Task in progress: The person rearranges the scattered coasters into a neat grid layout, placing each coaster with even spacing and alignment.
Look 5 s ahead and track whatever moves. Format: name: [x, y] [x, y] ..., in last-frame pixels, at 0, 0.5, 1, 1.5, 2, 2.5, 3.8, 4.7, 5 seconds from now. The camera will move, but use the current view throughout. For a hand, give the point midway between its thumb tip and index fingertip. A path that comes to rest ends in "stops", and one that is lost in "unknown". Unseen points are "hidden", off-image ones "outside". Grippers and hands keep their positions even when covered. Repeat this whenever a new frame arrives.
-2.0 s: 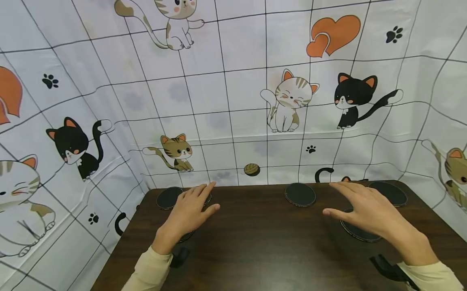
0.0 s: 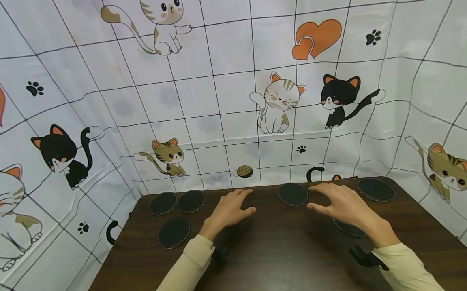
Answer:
left hand: [256, 199] [260, 199] [263, 195] [271, 194] [275, 194] [277, 192] [284, 195] stops

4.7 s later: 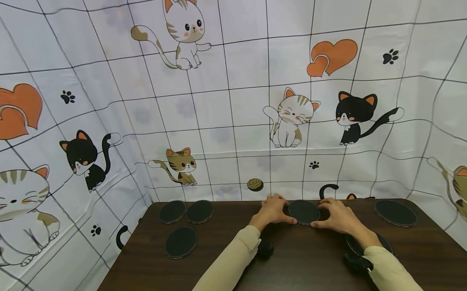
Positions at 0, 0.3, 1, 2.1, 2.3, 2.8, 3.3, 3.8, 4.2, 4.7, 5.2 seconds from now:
round black coaster: [304, 212] [303, 213] [300, 212] [286, 221] [283, 221] [275, 224] [269, 224] [259, 230] [253, 237] [252, 242] [253, 249]
left hand: [295, 213] [295, 213] [290, 214] [275, 225] [272, 225] [264, 227] [257, 229] [248, 234] [240, 239] [239, 244] [242, 253]
right hand: [316, 214] [316, 215] [312, 215] [299, 222] [296, 223] [290, 225] [283, 226] [275, 231] [268, 237] [266, 243] [267, 249]

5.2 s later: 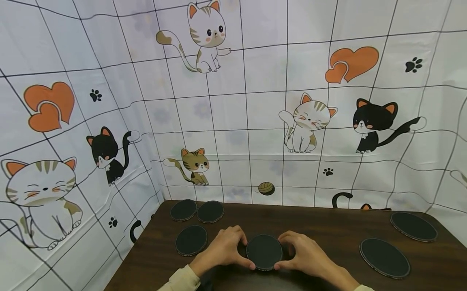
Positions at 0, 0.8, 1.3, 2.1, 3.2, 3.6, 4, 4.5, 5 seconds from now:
left hand: [252, 255] [253, 258] [252, 257] [265, 242] [296, 245] [313, 248] [326, 253] [338, 251] [354, 252]
right hand: [278, 253] [278, 258] [279, 258] [297, 246] [328, 248] [347, 247] [357, 247] [377, 242] [399, 252]

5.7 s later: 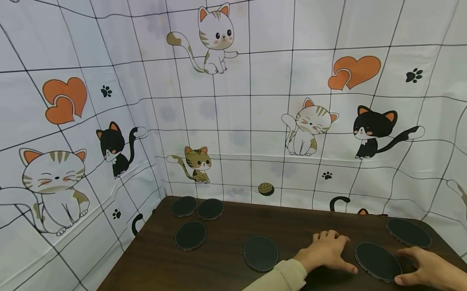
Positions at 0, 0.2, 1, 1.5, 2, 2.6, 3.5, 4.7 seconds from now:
round black coaster: [378, 262] [378, 262] [378, 262] [376, 263] [374, 263] [366, 252] [343, 253] [314, 257]
left hand: [357, 255] [361, 255] [364, 267] [361, 260] [360, 261] [352, 254] [327, 253] [300, 259]
right hand: [398, 263] [399, 263] [395, 265] [392, 267] [389, 267] [380, 254] [356, 251] [327, 258]

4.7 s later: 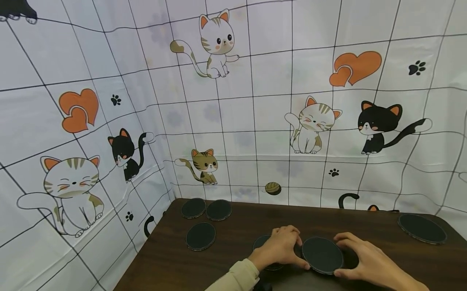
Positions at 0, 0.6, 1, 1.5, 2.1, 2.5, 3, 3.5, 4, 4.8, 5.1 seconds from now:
round black coaster: [323, 255] [315, 254] [313, 254] [310, 255] stops
left hand: [308, 257] [303, 253] [301, 253] [296, 253] [293, 253] [294, 253] [281, 241] [277, 234] [284, 229] [243, 223] [235, 223]
right hand: [336, 256] [329, 255] [327, 258] [323, 257] [322, 259] [325, 254] [316, 243] [308, 237] [312, 237] [297, 235] [291, 234]

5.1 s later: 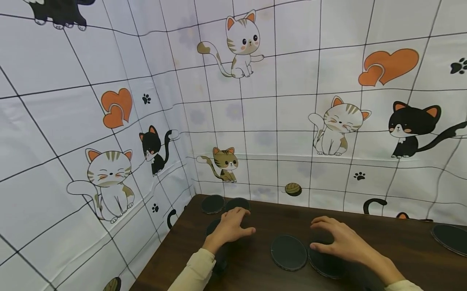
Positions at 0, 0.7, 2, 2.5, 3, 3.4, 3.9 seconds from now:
left hand: [255, 221] [240, 217] [215, 231] stops
right hand: [312, 236] [302, 238] [261, 227] [244, 222] [237, 224] [231, 227] [232, 234]

